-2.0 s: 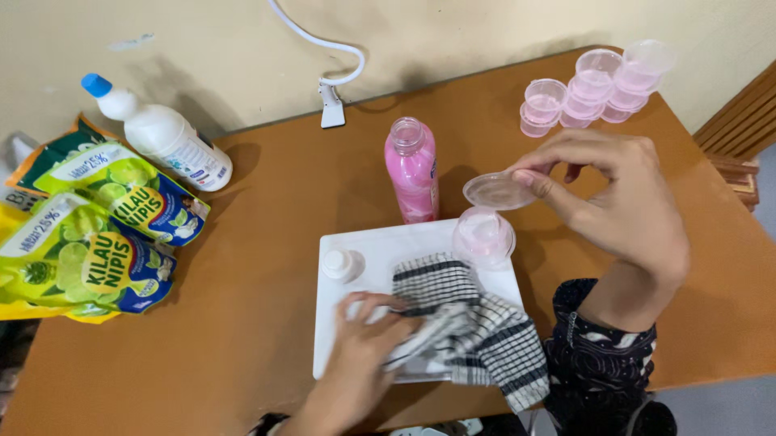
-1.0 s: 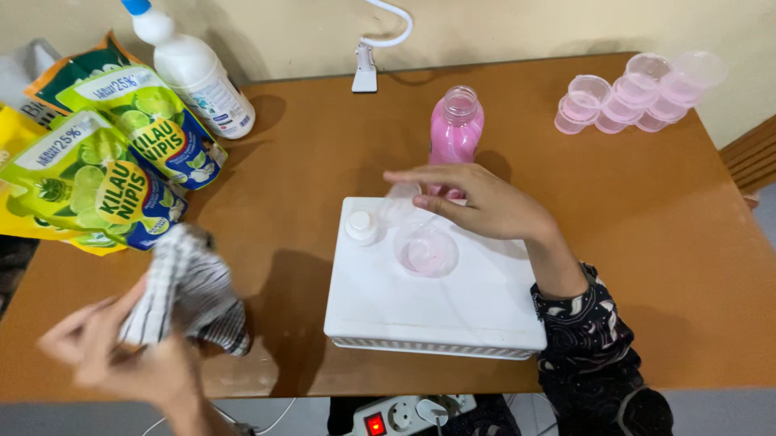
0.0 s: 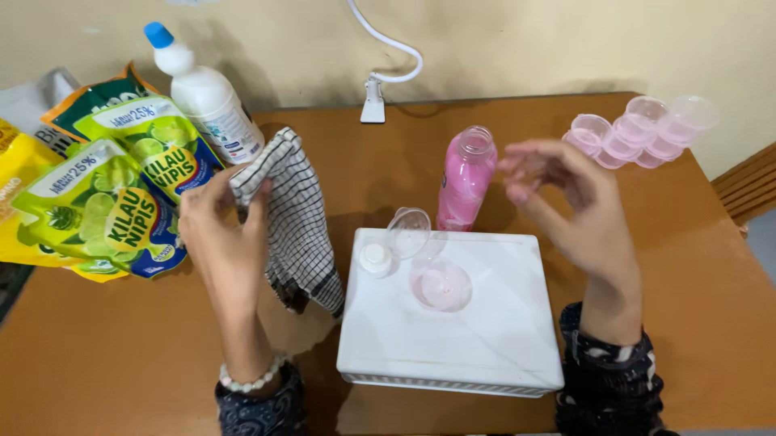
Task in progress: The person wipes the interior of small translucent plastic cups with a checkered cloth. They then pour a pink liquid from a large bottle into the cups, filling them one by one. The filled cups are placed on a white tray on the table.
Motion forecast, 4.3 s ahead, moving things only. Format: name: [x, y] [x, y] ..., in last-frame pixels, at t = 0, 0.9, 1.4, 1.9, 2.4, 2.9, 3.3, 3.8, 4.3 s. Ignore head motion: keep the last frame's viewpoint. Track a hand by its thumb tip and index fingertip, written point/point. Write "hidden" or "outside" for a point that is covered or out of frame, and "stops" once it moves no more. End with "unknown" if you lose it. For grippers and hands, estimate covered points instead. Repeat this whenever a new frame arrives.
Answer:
black-and-white checkered cloth: [297, 224] [236, 218] [238, 208] [333, 204] [316, 200] stops
pink bottle: [467, 179] [467, 179] [467, 179] [466, 172] [465, 194] [451, 196] [449, 200] [445, 200] [439, 203]
translucent plastic cup with hinged lid: [439, 285] [439, 285] [439, 285] [439, 285] [427, 271] [421, 280] [406, 295] stops
left hand: [265, 181]/[240, 167] [169, 195]/[167, 211] [201, 167]/[189, 178] [335, 180]/[323, 168] [380, 221]/[385, 210] [372, 234]/[378, 219] [350, 250]/[357, 234] [326, 229]/[318, 195] [328, 218]/[328, 213]
right hand: [512, 192]/[513, 153] [366, 134]/[368, 131] [468, 202]/[524, 114] [440, 203]/[473, 149] [449, 211]/[480, 164] [445, 216]/[467, 182] [447, 215]/[462, 192] [445, 217]/[454, 197] [437, 218]/[445, 200]

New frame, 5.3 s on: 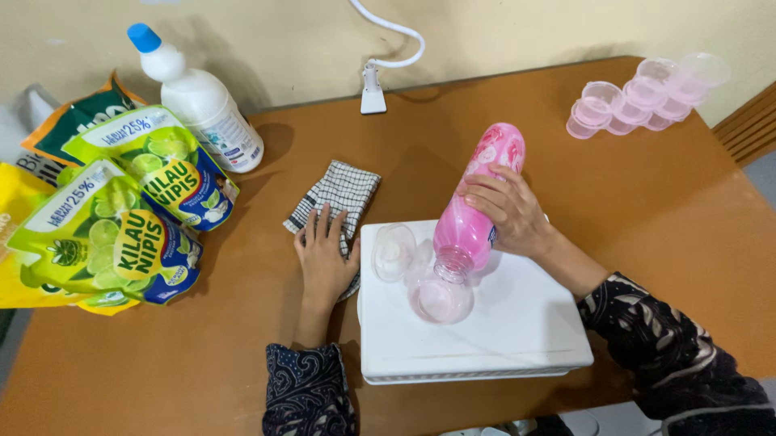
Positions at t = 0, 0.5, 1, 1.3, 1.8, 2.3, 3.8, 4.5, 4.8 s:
left hand: [357, 239]/[342, 213] [344, 235]/[348, 230] [335, 221]/[326, 213] [332, 222]/[324, 216] [323, 218]/[316, 212] [337, 222]/[317, 195] [329, 220]/[324, 220] [319, 219]/[296, 213] [339, 223]/[330, 215]

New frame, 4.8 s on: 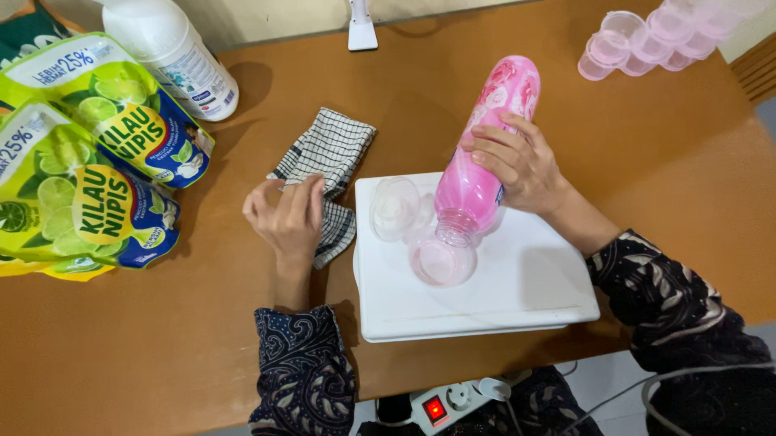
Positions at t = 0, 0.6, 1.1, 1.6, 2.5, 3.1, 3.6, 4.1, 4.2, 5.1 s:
pink bottle: [486, 151] [485, 150] [486, 151] [486, 151] [482, 154] [481, 155] [482, 156] [492, 155] [494, 153] [512, 111]
left hand: [322, 176]/[312, 168] [327, 178]/[320, 168] [330, 174]/[323, 171] [324, 174]/[323, 170] [326, 178]/[323, 180] [324, 179]/[320, 172] [324, 177]/[316, 165] [299, 170]/[283, 157] [297, 171]/[287, 157] [292, 170]/[273, 156]
right hand: [469, 165]/[474, 155] [469, 165]/[475, 155] [469, 166]/[475, 157] [470, 165]/[476, 157] [467, 173]/[471, 156] [466, 177]/[475, 148] [466, 183]/[477, 152] [472, 187]/[487, 147] [472, 183]/[494, 138] [473, 137]/[534, 68]

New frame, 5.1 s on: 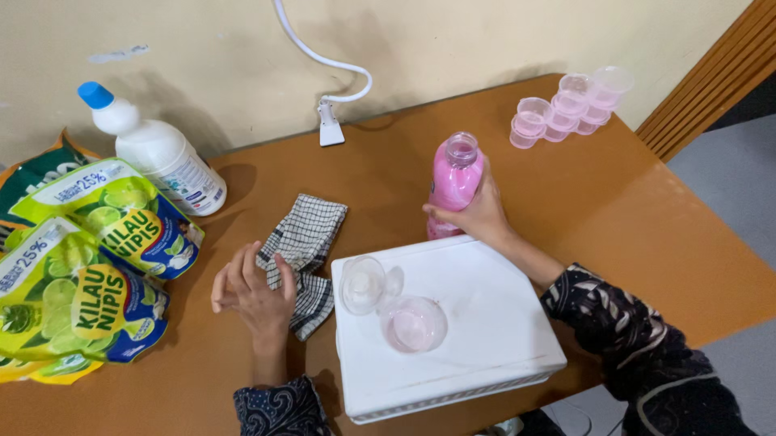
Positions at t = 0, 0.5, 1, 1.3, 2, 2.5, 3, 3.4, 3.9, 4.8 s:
pink bottle: [455, 185] [450, 191] [446, 181] [437, 183] [444, 168] [443, 196] [432, 209] [428, 216] [427, 220] [425, 226]
white plastic tray: [443, 327] [443, 327] [451, 320] [454, 320] [461, 319] [451, 315] stops
left hand: [275, 255]/[257, 245] [300, 259]/[264, 243] [295, 252]/[282, 245] [302, 256]/[288, 250] [295, 259]/[274, 257] [286, 267]/[274, 260] [285, 268]/[274, 259] [297, 266]/[289, 255] [281, 265]/[261, 253] [282, 267]/[264, 257]
right hand: [427, 209]/[466, 152] [430, 224]/[468, 150] [428, 219]/[433, 187] [423, 225]/[423, 189] [431, 201]/[443, 146] [425, 206]/[457, 155] [413, 234]/[430, 186] [414, 233]/[423, 199] [414, 240]/[420, 209] [413, 245]/[420, 218]

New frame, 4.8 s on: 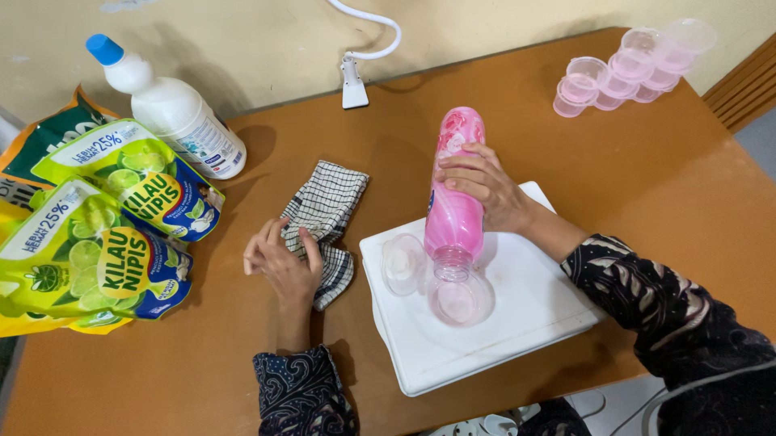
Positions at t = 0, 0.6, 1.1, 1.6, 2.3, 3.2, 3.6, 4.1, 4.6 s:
left hand: [303, 231]/[284, 220] [316, 227]/[314, 223] [320, 224]/[305, 217] [312, 222]/[306, 215] [319, 230]/[308, 216] [322, 227]/[311, 215] [322, 229]/[310, 218] [316, 226]/[308, 216] [314, 224]/[305, 215]

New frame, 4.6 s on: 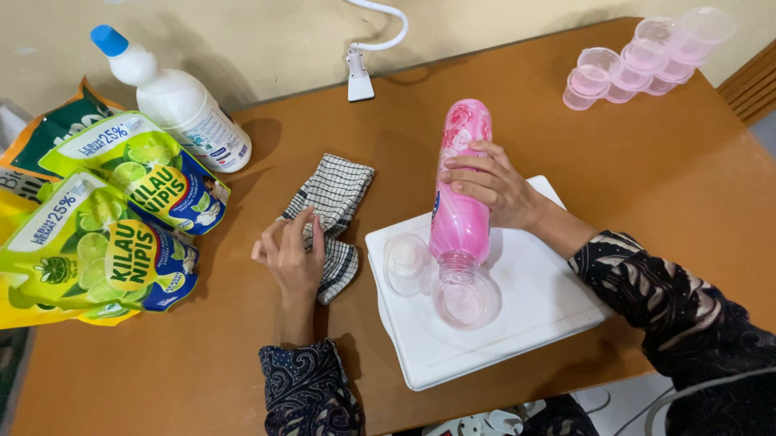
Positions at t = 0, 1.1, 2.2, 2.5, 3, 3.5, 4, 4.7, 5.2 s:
left hand: [316, 217]/[307, 208] [328, 219]/[321, 223] [321, 220]/[308, 215] [320, 220]/[308, 215] [316, 221]/[306, 215] [316, 224]/[317, 216] [322, 222]/[315, 217] [315, 226]/[307, 218] [325, 224]/[321, 227]

